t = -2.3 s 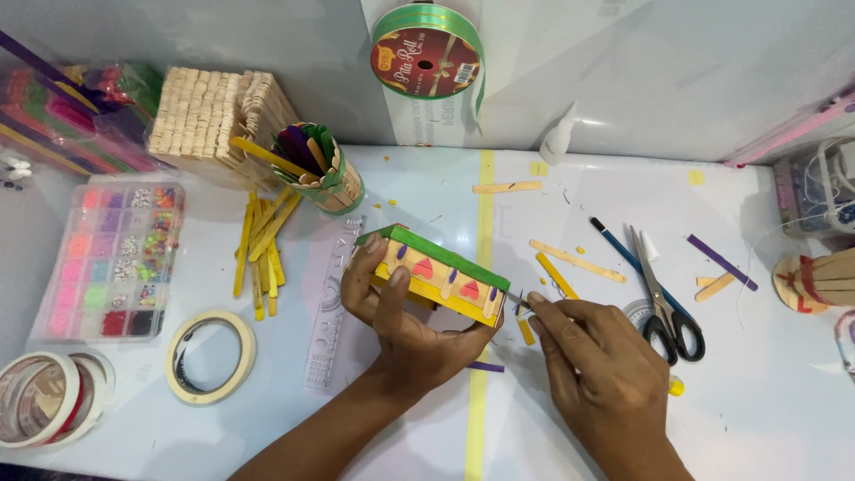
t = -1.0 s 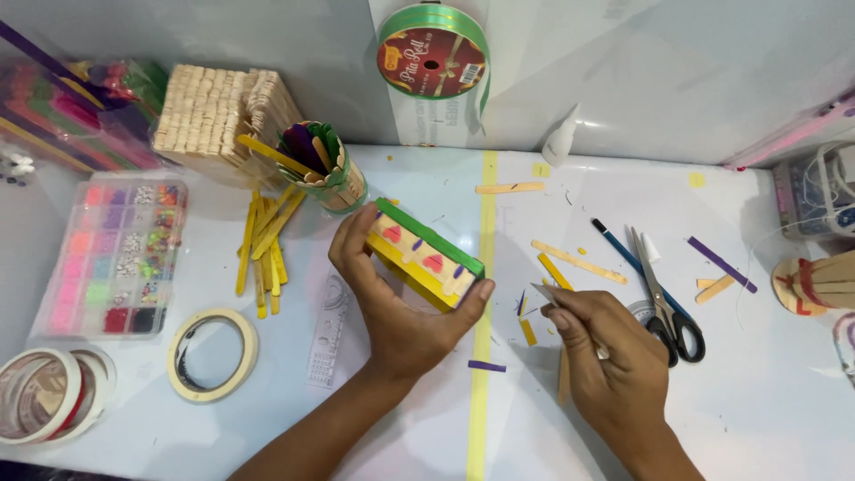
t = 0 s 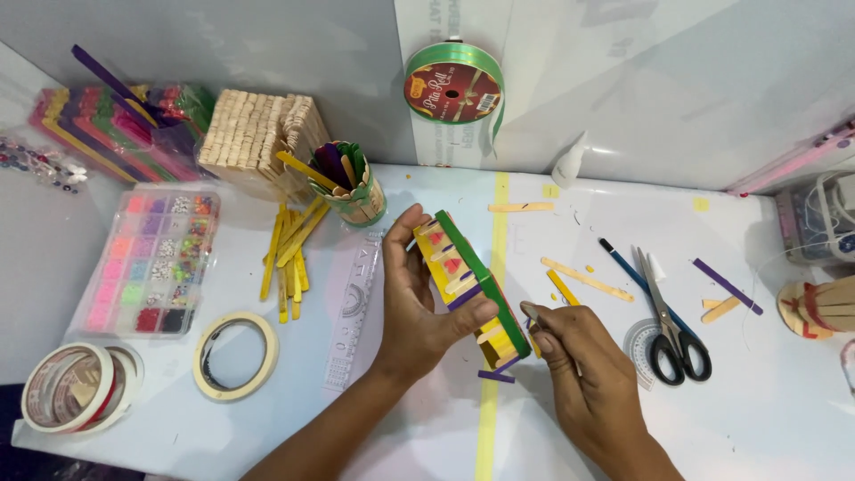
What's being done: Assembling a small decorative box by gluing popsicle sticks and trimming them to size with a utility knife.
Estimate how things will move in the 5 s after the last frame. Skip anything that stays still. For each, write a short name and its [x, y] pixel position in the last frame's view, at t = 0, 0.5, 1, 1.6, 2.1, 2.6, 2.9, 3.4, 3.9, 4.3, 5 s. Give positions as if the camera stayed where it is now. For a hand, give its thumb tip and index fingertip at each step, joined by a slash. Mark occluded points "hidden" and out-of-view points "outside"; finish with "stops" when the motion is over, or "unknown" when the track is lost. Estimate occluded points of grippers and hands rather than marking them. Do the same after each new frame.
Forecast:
decorated popsicle-stick box: [470, 285] [453, 281] stops
yellow utility knife: [577, 363] [585, 345] stops
left hand: [487, 305]/[423, 214] [512, 315]/[400, 245] [518, 306]/[404, 249] [518, 307]/[406, 249] [518, 306]/[405, 249] [517, 303]/[404, 249] [513, 303]/[405, 249] [519, 307]/[405, 249] stops
right hand: [541, 341]/[531, 303] [554, 336]/[540, 312] [566, 339]/[527, 326] stops

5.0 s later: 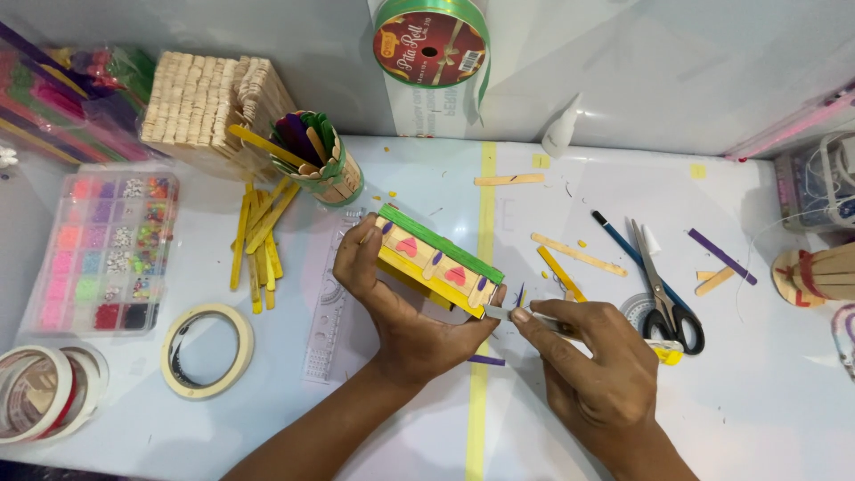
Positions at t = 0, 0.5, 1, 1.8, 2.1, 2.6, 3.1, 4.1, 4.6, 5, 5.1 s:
left hand: [509, 295]/[376, 235] [507, 294]/[378, 235] [499, 296]/[379, 236] [495, 292]/[379, 237] [491, 293]/[375, 233] [496, 293]/[378, 235] [494, 294]/[380, 234] [492, 290]/[379, 232] stops
right hand: [554, 324]/[519, 312] [552, 321]/[519, 309] [551, 318]/[521, 307] [550, 313]/[522, 302] [551, 314]/[527, 303] [552, 316]/[522, 304] [557, 312]/[524, 301] [559, 312]/[528, 301] [569, 310]/[528, 295] [554, 310]/[529, 294] [554, 312]/[530, 294]

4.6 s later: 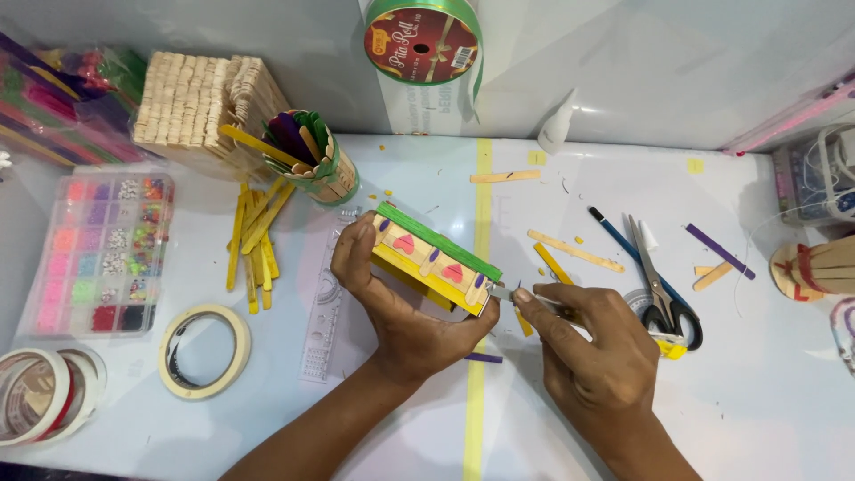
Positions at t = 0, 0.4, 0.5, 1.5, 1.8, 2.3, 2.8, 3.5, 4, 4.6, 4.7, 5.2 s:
decorated popsicle-stick box: [432, 261] [432, 261] [432, 260] [434, 261] [434, 261] [435, 262] [438, 264] [408, 251] [414, 258] [411, 264] [413, 270] [413, 273]
yellow utility knife: [585, 321] [582, 326] [582, 325] [582, 334] [580, 334] [587, 334] [590, 336] [616, 332] [579, 328] [598, 324] stops
left hand: [487, 288]/[372, 233] [490, 284]/[373, 233] [491, 285]/[371, 233] [498, 284]/[376, 234] [497, 283]/[375, 232] [498, 282]/[376, 230] [501, 288]/[380, 236] [479, 279]/[341, 225] [480, 280]/[341, 225] [465, 291]/[343, 190] [455, 289]/[346, 190] [433, 278]/[350, 184]
right hand: [564, 307]/[522, 292] [549, 308]/[523, 292] [549, 309]/[524, 291] [547, 313]/[535, 293] [549, 311]/[534, 293] [557, 308]/[532, 290] [544, 312]/[544, 302] [577, 313]/[579, 294] [569, 325]/[525, 312] [565, 308]/[555, 297] stops

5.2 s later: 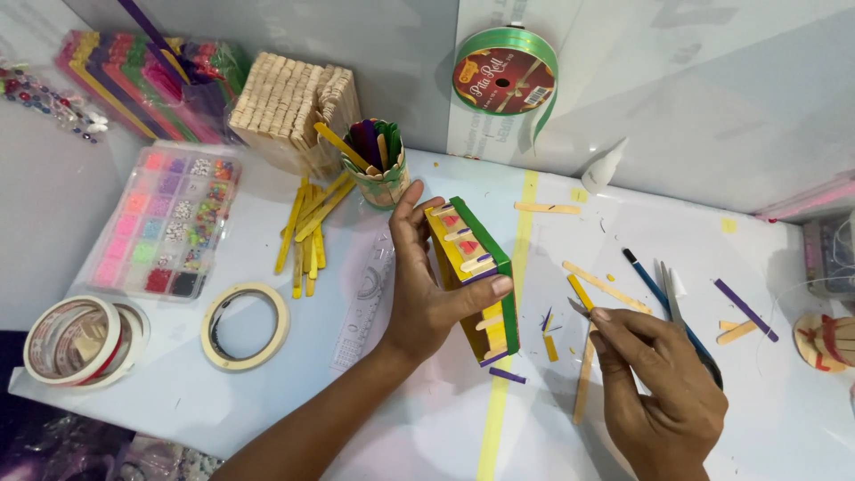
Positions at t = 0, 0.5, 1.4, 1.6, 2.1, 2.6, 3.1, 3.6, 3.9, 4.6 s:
decorated popsicle-stick box: [473, 277] [475, 273] [469, 258] [477, 264] [483, 270] [490, 271] [488, 270] [484, 269] stops
yellow utility knife: [637, 351] [636, 350] [615, 341] [625, 338] [630, 334] [629, 331] stops
left hand: [497, 281]/[424, 189] [505, 287]/[420, 190] [531, 284]/[480, 238] [535, 309]/[488, 245] [552, 332]/[521, 245] [546, 314]/[535, 238] [543, 312]/[534, 236] [546, 314]/[543, 232] [540, 317]/[550, 261] [537, 314]/[546, 274]
right hand: [603, 331]/[602, 317] [604, 335]/[599, 320] [583, 329]/[565, 309] [593, 324]/[578, 309] [596, 322]/[585, 303] [598, 320]/[582, 302] [605, 331]/[565, 313] [604, 333]/[562, 310] [601, 331]/[563, 311] [598, 327]/[560, 309]

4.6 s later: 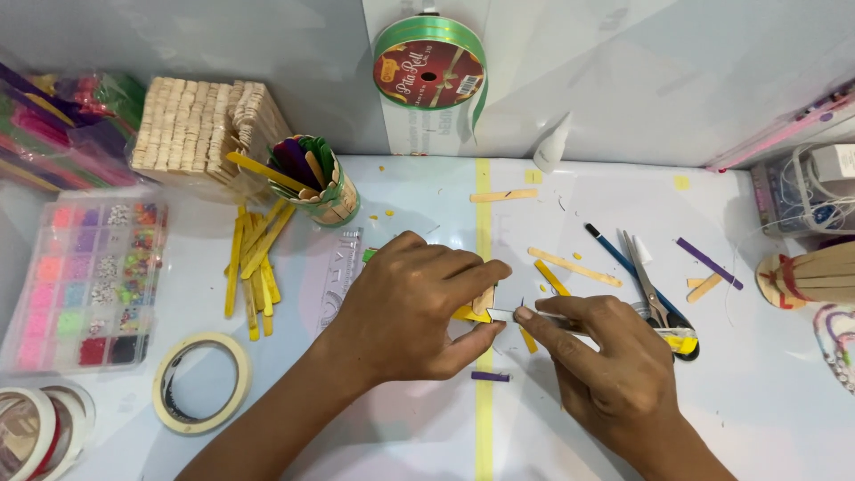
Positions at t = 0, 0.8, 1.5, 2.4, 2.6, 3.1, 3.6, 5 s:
yellow utility knife: [590, 329] [595, 322] [595, 320] [596, 320] [596, 320] [597, 312] stops
right hand: [565, 323]/[523, 314] [572, 318]/[524, 308] [572, 314]/[525, 305] [570, 312]/[527, 305] [569, 313]/[528, 306] [571, 307]/[527, 301] stops

